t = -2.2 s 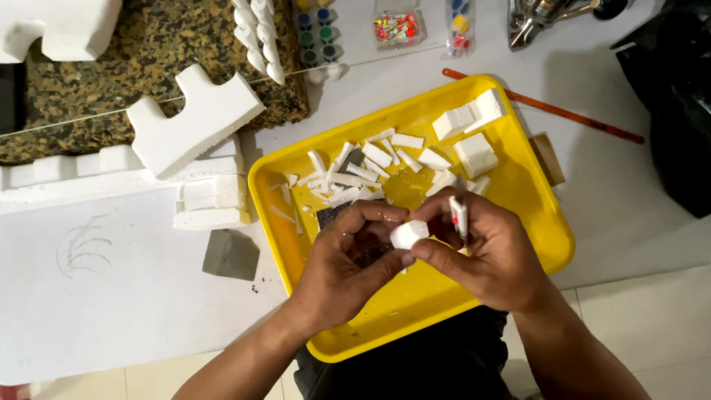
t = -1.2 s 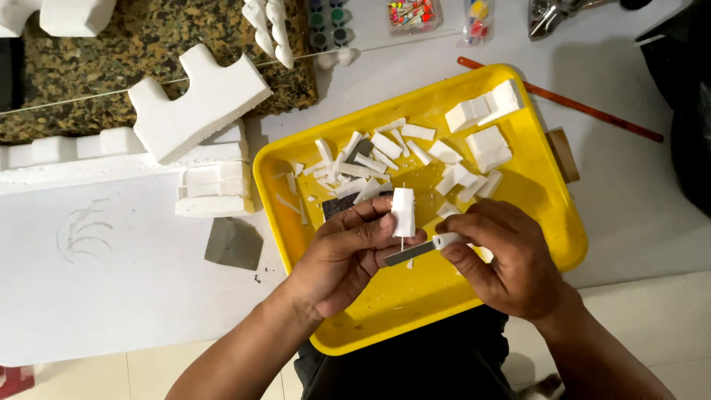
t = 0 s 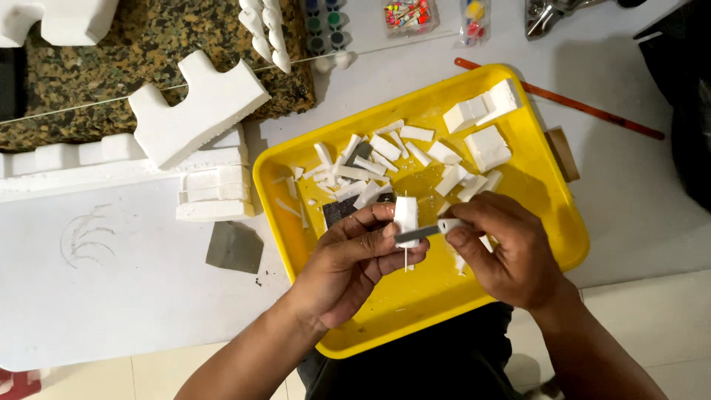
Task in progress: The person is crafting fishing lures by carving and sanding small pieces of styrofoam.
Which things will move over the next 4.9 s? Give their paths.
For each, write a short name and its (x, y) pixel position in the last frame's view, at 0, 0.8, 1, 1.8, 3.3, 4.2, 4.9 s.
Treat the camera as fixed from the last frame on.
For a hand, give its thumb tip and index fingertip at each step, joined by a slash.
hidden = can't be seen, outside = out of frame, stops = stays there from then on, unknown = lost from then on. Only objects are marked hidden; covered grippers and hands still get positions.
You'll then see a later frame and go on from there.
tapered white styrofoam lure body on a stick: (405, 220) (408, 214) (404, 215) (413, 228) (423, 244) (419, 231) (412, 234)
white and red utility knife: (447, 227) (447, 223) (447, 221) (455, 216) (488, 227) (443, 233) (458, 217)
left hand: (394, 235)/(402, 214) (393, 229)/(402, 210) (390, 228)/(404, 209) (398, 241)/(407, 218) (415, 266)/(411, 219) (408, 245)/(415, 214) (400, 245)/(407, 215)
right hand: (453, 231)/(447, 219) (449, 230)/(446, 214) (451, 228)/(447, 212) (457, 223)/(455, 210) (436, 254)/(434, 229) (446, 241)/(437, 224) (462, 222)/(457, 208)

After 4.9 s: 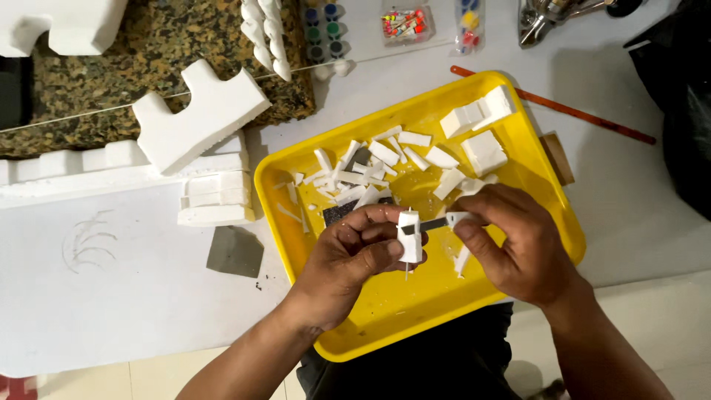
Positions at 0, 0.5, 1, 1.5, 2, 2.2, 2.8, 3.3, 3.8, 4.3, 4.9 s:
tapered white styrofoam lure body on a stick: (410, 237) (401, 231) (418, 234) (409, 228) (413, 229) (408, 228) (416, 233) (411, 233) (403, 222) stops
white and red utility knife: (455, 220) (473, 204) (470, 219) (465, 225) (438, 235) (451, 225) (437, 225) (450, 212) (439, 228) (433, 242) (433, 234)
left hand: (399, 248)/(405, 218) (390, 241)/(397, 213) (408, 246)/(404, 210) (397, 239)/(403, 212) (401, 239)/(405, 217) (395, 240)/(402, 218) (406, 248)/(404, 219) (402, 243)/(402, 215) (383, 226)/(398, 204) (391, 224)/(403, 205) (389, 223)/(399, 205)
right hand: (459, 225)/(454, 211) (478, 213)/(470, 200) (427, 253)/(428, 224) (473, 233)/(454, 220) (438, 241)/(435, 225) (454, 232)/(449, 216) (438, 233)/(433, 216) (453, 219)/(446, 201) (449, 236)/(440, 221) (436, 247)/(436, 239) (437, 238)/(438, 229)

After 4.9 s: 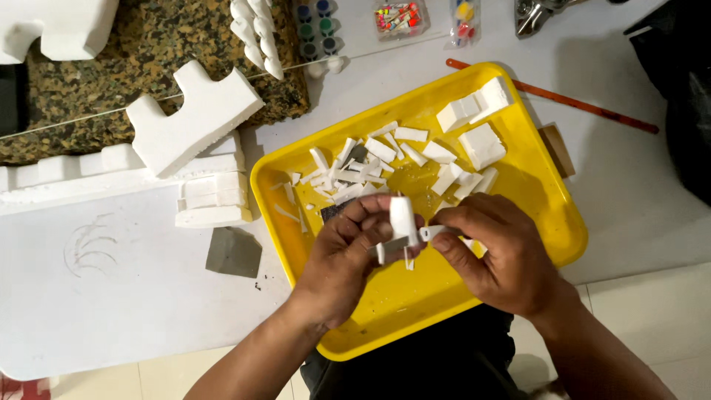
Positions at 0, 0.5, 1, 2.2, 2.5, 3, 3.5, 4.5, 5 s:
tapered white styrofoam lure body on a stick: (402, 220) (408, 226) (407, 230) (414, 222) (399, 215) (372, 189) (424, 215) hidden hidden
white and red utility knife: (431, 233) (434, 227) (450, 211) (456, 216) (440, 207) (496, 186) (459, 193) (482, 240) (497, 236)
dark square sandpaper sheet: (330, 212) (330, 212) (330, 212) (330, 212) (330, 212) (330, 212) (330, 212) (389, 249) (401, 248)
left hand: (387, 224)/(397, 204) (394, 235)/(403, 209) (389, 234)/(400, 209) (391, 225)/(400, 203) (383, 226)/(395, 201) (369, 206)/(369, 174) (386, 234)/(387, 199) (389, 249)/(366, 180) (416, 234)/(408, 184)
right hand: (435, 237)/(437, 228) (442, 233)/(440, 220) (457, 219)/(454, 202) (413, 248)/(437, 231) (431, 234)/(428, 187) (482, 204)/(493, 177) (442, 219)/(450, 190) (446, 259)/(456, 257) (457, 253)/(474, 253)

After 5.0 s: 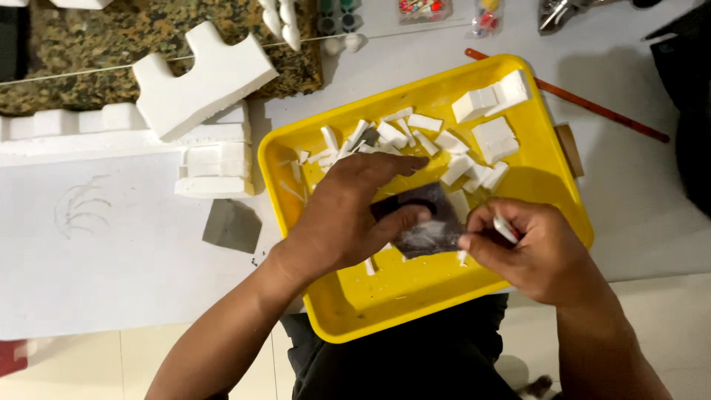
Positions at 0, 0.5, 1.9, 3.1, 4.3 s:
white and red utility knife: (503, 228) (505, 205) (493, 170) (469, 193) (457, 177)
dark square sandpaper sheet: (420, 221) (421, 200) (391, 198) (401, 203) (396, 200)
left hand: (427, 216)/(423, 164) (407, 201)/(408, 140) (407, 207)/(414, 189) (415, 215)/(421, 193) (403, 205)/(411, 178)
right hand: (462, 242)/(479, 243) (466, 226)/(477, 229) (481, 171)/(495, 171) (451, 192)/(466, 192) (481, 176)/(456, 171)

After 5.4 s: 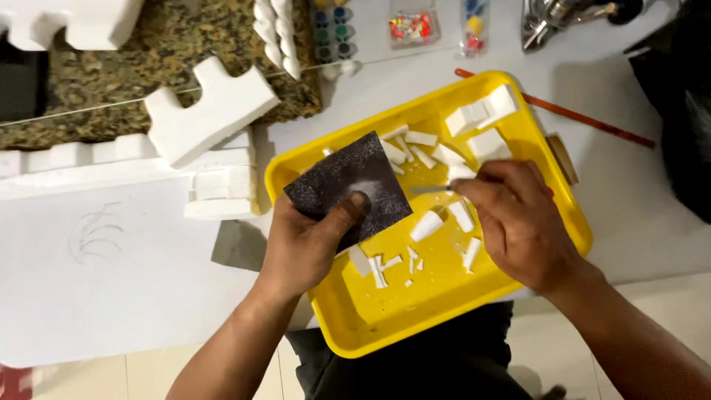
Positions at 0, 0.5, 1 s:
white and red utility knife: (455, 188) (437, 169) (440, 180)
dark square sandpaper sheet: (348, 191) (377, 200) (360, 194)
left hand: (358, 198)/(359, 197) (389, 205)/(396, 187) (371, 201)/(376, 184)
right hand: (480, 195)/(457, 186) (462, 175)/(434, 163) (462, 185)/(436, 177)

